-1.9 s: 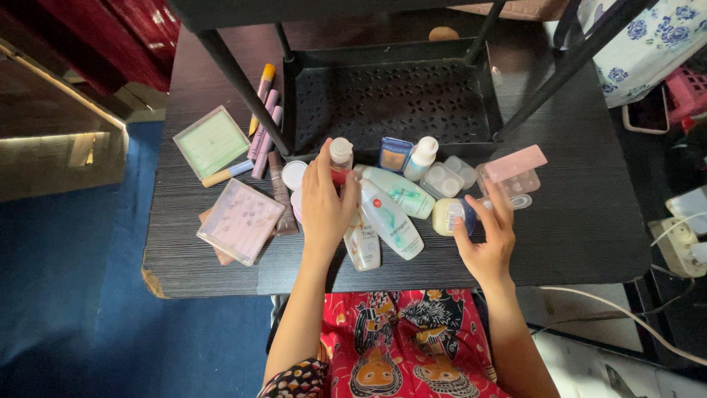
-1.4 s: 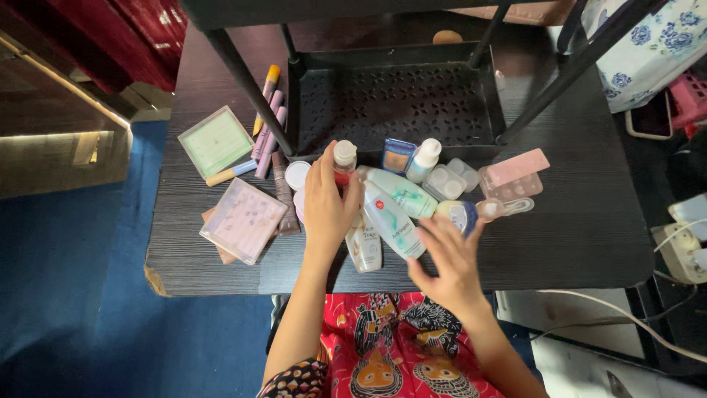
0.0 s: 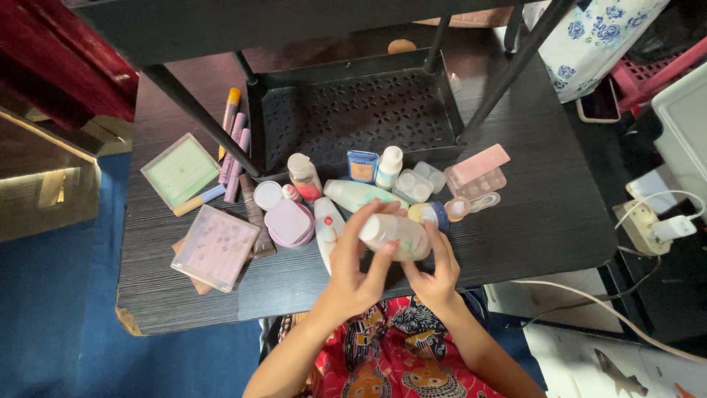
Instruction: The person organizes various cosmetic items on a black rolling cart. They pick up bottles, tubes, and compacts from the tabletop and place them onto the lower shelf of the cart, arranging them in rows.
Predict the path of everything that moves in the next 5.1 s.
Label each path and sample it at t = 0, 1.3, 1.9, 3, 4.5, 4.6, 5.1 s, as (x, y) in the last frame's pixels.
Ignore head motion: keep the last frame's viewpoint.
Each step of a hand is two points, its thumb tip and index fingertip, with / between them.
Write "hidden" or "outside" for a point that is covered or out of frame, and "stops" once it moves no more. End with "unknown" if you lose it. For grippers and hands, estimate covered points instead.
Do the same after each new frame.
white bottle with green print and red dot: (395, 237) (439, 63) (420, 54) (439, 47) (439, 47) (439, 47) hidden
white bottle with gold print: (328, 231) (328, 231) (328, 231) (348, 264) (415, 103) (423, 82) (424, 72)
left hand: (392, 243)/(374, 199) (457, 10)/outside outside (356, 207)/(343, 210) (418, 132)/(419, 83) (427, 103)/(438, 49) (413, 65)/(423, 30)
right hand: (406, 250)/(431, 224) (443, 245)/(452, 223) (441, 248)/(451, 224) (431, 251)/(437, 230) stops

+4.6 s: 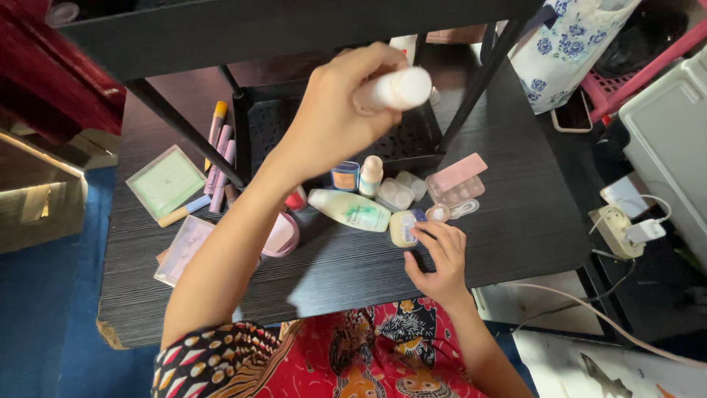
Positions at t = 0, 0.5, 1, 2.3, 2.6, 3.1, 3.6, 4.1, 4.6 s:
white bottle with gold print: (392, 92) (402, 83) (400, 90) (411, 76) (412, 74) (411, 81) (409, 81) (406, 83) (404, 70)
left hand: (398, 111)/(404, 61) (391, 76)/(399, 43) (401, 63)/(411, 43) (414, 39)/(421, 22) (417, 35)/(423, 23) (425, 50)/(420, 34) (418, 37)/(421, 23) (423, 49)/(419, 34) (358, 139)/(349, 121)

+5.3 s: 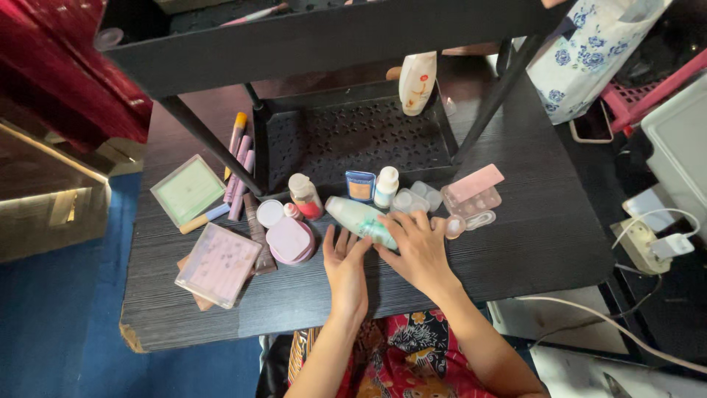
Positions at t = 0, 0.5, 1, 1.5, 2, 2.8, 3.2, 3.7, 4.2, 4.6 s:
pale green bottle: (362, 221) (386, 246) (446, 160) (427, 102) (422, 92) (415, 99) stops
white bottle with light blue label: (386, 187) (386, 187) (386, 187) (386, 187) (386, 187) (386, 187) (393, 188) (422, 125) (422, 125) (416, 126)
left hand: (366, 241)/(333, 225) (402, 255)/(384, 224) (421, 236)/(401, 185) (415, 229)/(405, 195) (414, 229)/(407, 200) (393, 215)/(367, 201) (388, 210)/(348, 184) (380, 203)/(344, 181) (376, 203)/(345, 181) (384, 203)/(349, 181)
right hand: (379, 247)/(380, 217) (377, 257)/(391, 215) (418, 167)/(466, 133) (410, 118)/(439, 94) (404, 106)/(437, 90) (380, 176)/(382, 147) (394, 191)/(392, 173) (416, 114)/(430, 105) (418, 115)/(435, 108) (355, 198)/(355, 172)

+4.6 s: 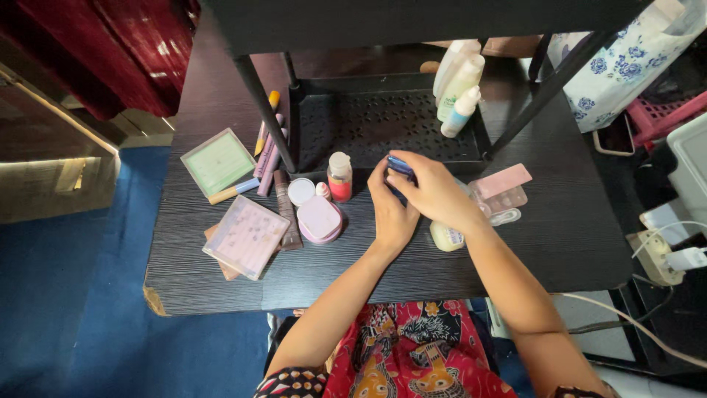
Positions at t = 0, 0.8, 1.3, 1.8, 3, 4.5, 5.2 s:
white bottle with light blue label: (461, 112) (461, 112) (461, 112) (461, 112) (464, 106) (470, 132) (466, 130)
clear bottle of red liquid: (339, 177) (339, 177) (339, 177) (339, 177) (345, 170) (457, 123) (446, 125)
blue tube with orange label: (399, 169) (399, 176) (400, 186) (396, 194) stops
left hand: (415, 186)/(384, 161) (417, 192)/(385, 162) (419, 190)/(388, 162) (348, 212)/(337, 196) (355, 169)/(349, 140) (481, 86)/(485, 82) (457, 95)/(473, 73)
right hand: (392, 176)/(393, 152) (395, 183)/(392, 167) (478, 191)/(479, 177) (487, 220)/(495, 207) (447, 125)/(463, 91) (477, 131)/(481, 120) (478, 134)/(478, 109)

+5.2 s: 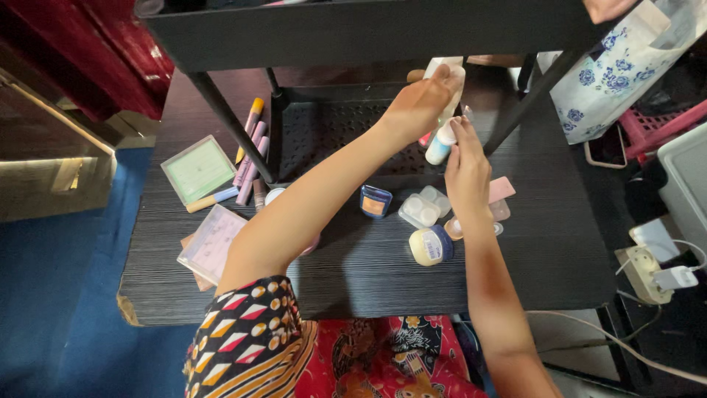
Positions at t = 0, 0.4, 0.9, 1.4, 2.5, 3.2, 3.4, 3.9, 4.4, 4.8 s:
tiny white dropper bottle: (300, 200) (300, 200) (300, 200) (291, 201) hidden hidden hidden (441, 161) stops
left hand: (439, 105)/(454, 83) (386, 131)/(389, 104) (290, 191)/(287, 171) (300, 200)/(295, 186) (464, 150)/(464, 149) (444, 156)/(449, 155) (445, 156)/(449, 154) (404, 188)/(403, 156) (371, 206)/(375, 185) (373, 193)/(373, 176)
right hand: (456, 145)/(456, 120) (448, 152)/(438, 135) (496, 152)/(492, 135) (501, 236)/(495, 227) (488, 242)/(483, 237) (487, 242)/(480, 235) (486, 243)/(480, 236) (482, 244)/(475, 238) stops

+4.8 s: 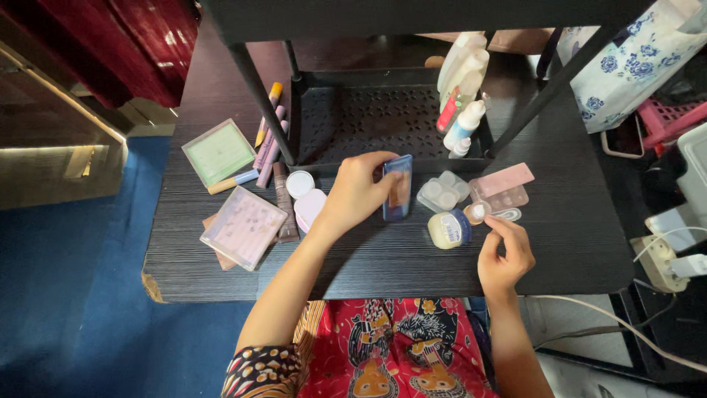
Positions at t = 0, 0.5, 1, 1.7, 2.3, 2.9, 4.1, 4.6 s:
blue tube with orange label: (398, 187) (421, 76) (432, 60) (427, 71) (430, 62) stops
Vaseline jar with blue lid: (449, 229) (449, 229) (449, 229) (449, 229) (449, 229) (449, 226) (421, 97) (423, 93)
left hand: (396, 174)/(395, 157) (424, 62)/(421, 54) (441, 42)/(439, 25) (442, 35)/(438, 7) (418, 86)/(402, 54) (440, 229)/(412, 201) (431, 107)/(417, 94) (413, 104)/(408, 83)
right hand: (497, 224)/(491, 219) (499, 225)/(492, 218) (497, 223)/(493, 216) (495, 221)/(491, 212) (497, 220)/(491, 213) (459, 247)/(473, 228) (455, 249)/(459, 233) (453, 250)/(454, 238)

